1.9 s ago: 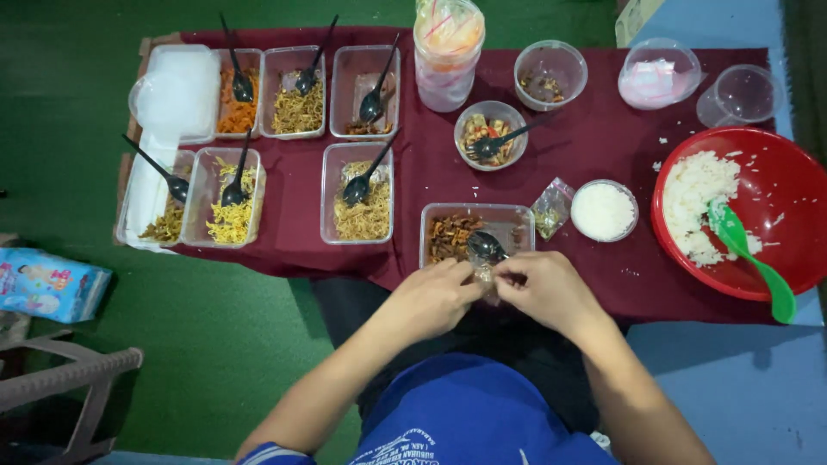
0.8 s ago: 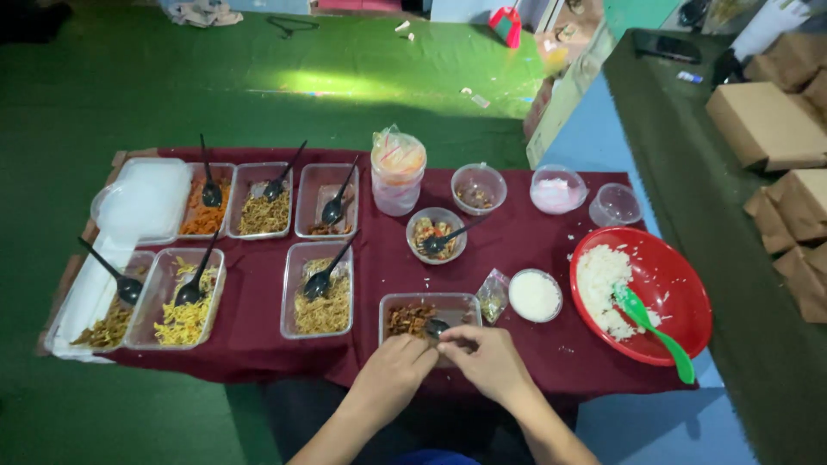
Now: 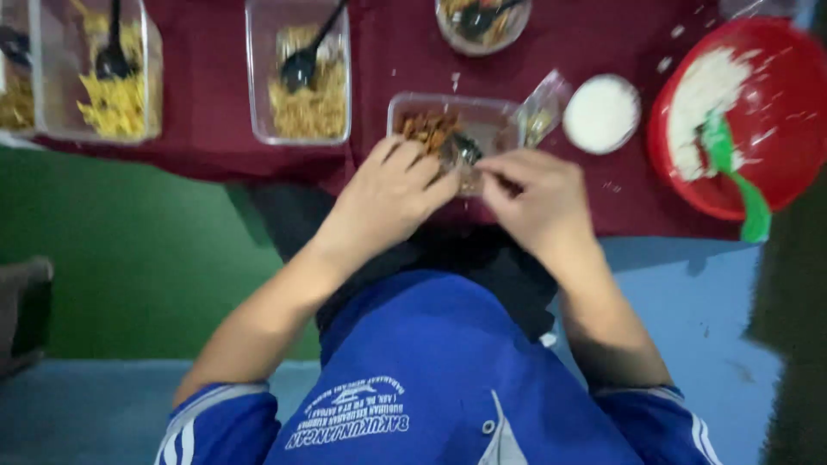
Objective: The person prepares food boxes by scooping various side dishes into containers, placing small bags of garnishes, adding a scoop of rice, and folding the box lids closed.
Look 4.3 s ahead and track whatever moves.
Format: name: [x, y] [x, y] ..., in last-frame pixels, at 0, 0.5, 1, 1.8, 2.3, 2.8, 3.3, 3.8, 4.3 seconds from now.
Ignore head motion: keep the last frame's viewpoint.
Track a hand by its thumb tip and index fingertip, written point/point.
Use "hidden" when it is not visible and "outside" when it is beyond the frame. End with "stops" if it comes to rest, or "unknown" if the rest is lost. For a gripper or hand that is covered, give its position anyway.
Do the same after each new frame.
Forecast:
small zip bag for brown side dish: [465, 171] [411, 155] [428, 160] [421, 146] [459, 150] [454, 147] [430, 138] [417, 137] [422, 134]
black plastic spork: [470, 152] [489, 165] [506, 141] [501, 141] [522, 141] [501, 141] [537, 152] [507, 163] [484, 169]
left hand: [449, 183]/[452, 177] [400, 157]/[400, 156] [412, 167]/[417, 163] [423, 156]/[420, 153] [449, 145]/[450, 154] [449, 157]/[455, 147] [411, 145]/[414, 134] [397, 143]/[394, 140] [403, 139]/[407, 140]
right hand: [479, 173]/[473, 168] [518, 186]/[537, 176] [544, 149]/[542, 140] [554, 149]/[546, 140] [578, 137]/[565, 133] [507, 143]/[500, 143] [567, 145]/[558, 145] [542, 150]/[531, 150] [529, 164]/[521, 160]

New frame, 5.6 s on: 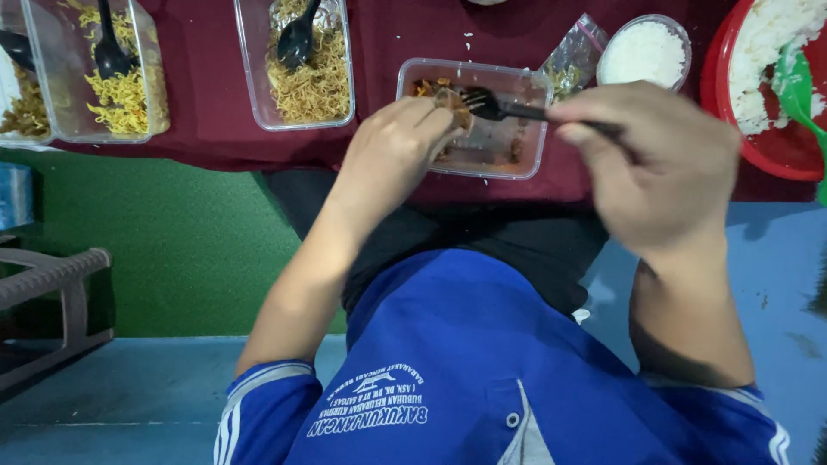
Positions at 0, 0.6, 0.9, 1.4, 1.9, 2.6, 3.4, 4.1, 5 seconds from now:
small zip bag for brown side dish: [451, 111] [414, 122] [419, 123] [457, 122] [451, 119] [454, 118] [456, 124] [438, 111] [476, 164]
black plastic spork: [519, 111] [493, 117] [504, 116] [545, 107] [498, 115] [505, 116] [530, 98] [491, 136] [491, 136]
left hand: [461, 131]/[438, 135] [407, 139]/[404, 130] [418, 130]/[421, 125] [444, 122]/[447, 124] [455, 133]/[442, 135] [457, 132]/[439, 130] [454, 124]/[446, 121] [455, 80]/[455, 93] [474, 173]/[473, 130]
right hand: [565, 113]/[557, 114] [532, 122]/[524, 109] [553, 115]/[546, 102] [620, 104]/[606, 92] [529, 116]/[523, 112] [551, 116]/[539, 124] [593, 83]/[580, 89] [545, 133]/[580, 93] [492, 157]/[494, 164]

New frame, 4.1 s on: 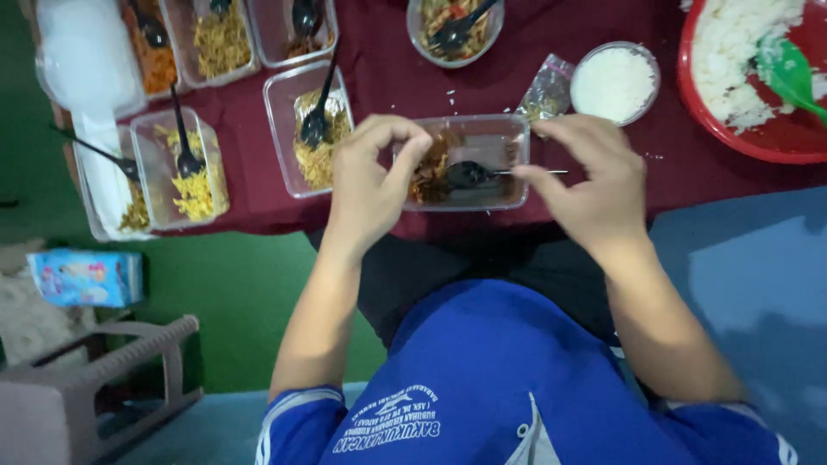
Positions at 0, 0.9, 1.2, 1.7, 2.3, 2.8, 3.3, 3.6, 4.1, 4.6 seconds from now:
small zip bag for brown side dish: [424, 161] [467, 200] [526, 171] [596, 153] [511, 185] [448, 161] [456, 163] [440, 146] [435, 151] [421, 156]
black plastic spork: [494, 173] [494, 173] [494, 173] [369, 141] [250, 134] [242, 120] stops
clear rectangular container of brown side dish: [465, 163] [465, 163] [464, 157] [323, 135] [245, 149] [237, 140] stops
small zip bag of green garnish: [547, 90] [547, 90] [547, 90] [547, 90] [547, 90] [547, 90] [542, 92] [490, 131] [464, 149] [453, 156]
left hand: [423, 137]/[425, 147] [460, 208]/[450, 172] [402, 169]/[389, 159] [261, 192]/[266, 187] [253, 195]/[247, 207] [279, 197]/[267, 205] [464, 175]/[443, 172] [455, 159]/[429, 143] [457, 168]/[437, 144] [444, 169]/[431, 143]
right hand: [515, 165]/[537, 127] [476, 192]/[478, 197] [543, 159]/[542, 159] [629, 141]/[639, 140] [527, 180]/[525, 179] [519, 122]/[517, 112] [527, 124]/[533, 120] [485, 158]/[485, 157] [458, 184]/[465, 175] [560, 114]/[667, 67]

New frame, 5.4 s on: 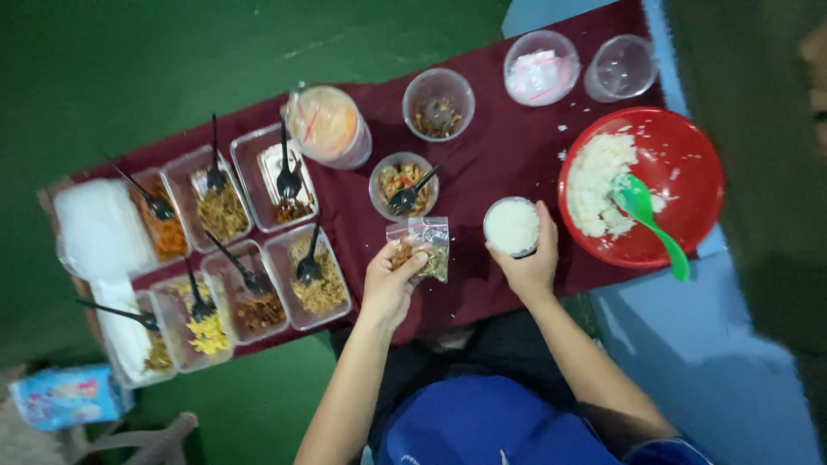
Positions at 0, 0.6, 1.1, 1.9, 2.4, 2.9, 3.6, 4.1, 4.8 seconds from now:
small zip bag for brown side dish: [402, 245] [627, 223] outside outside stops
small zip bag of green garnish: [430, 248] [664, 256] outside outside stops
round clear plastic rice cup: [512, 227] [785, 340] outside outside outside outside outside stops
molded portion of white rice: [512, 227] [788, 340] outside outside outside outside outside stops
left hand: [428, 256]/[416, 242] [660, 254]/[640, 228] outside outside outside outside outside outside outside
right hand: [489, 248]/[540, 203] [735, 352]/outside outside outside outside outside outside outside outside

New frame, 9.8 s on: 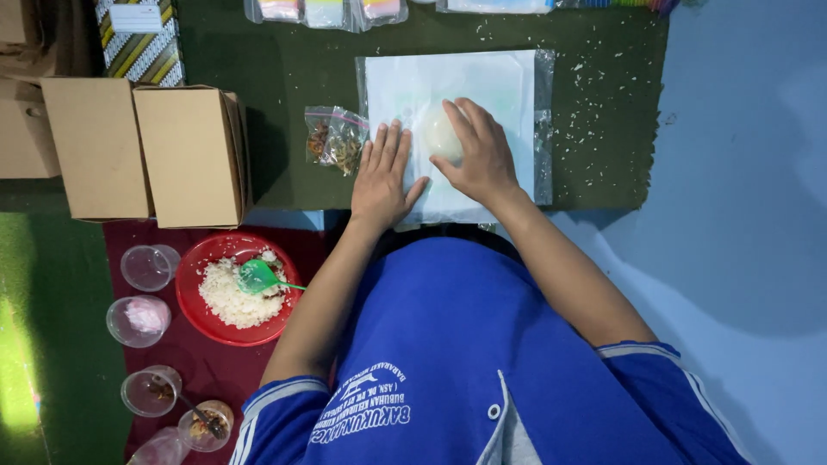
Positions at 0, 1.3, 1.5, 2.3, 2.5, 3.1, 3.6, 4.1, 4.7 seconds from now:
round clear plastic rice cup: [450, 132] [592, 142] stops
white wrapping paper with green print: [450, 133] [454, 112] [453, 115] [455, 115] [456, 112] [447, 137] [439, 137] stops
left hand: [429, 181]/[408, 132] [426, 155]/[428, 154] [424, 112]/[421, 119] [433, 76]/[433, 64] [435, 75]/[432, 85] [438, 147]/[438, 144] [412, 117]/[406, 108] [414, 147]/[399, 119] [401, 147]/[384, 132]
right hand: [432, 159]/[446, 103] [486, 161]/[484, 156] [485, 115]/[489, 110] [450, 176]/[447, 127] [453, 170]/[449, 127] [452, 142]/[452, 133] [443, 157]/[446, 134] [441, 160]/[448, 140] [440, 163]/[452, 141]

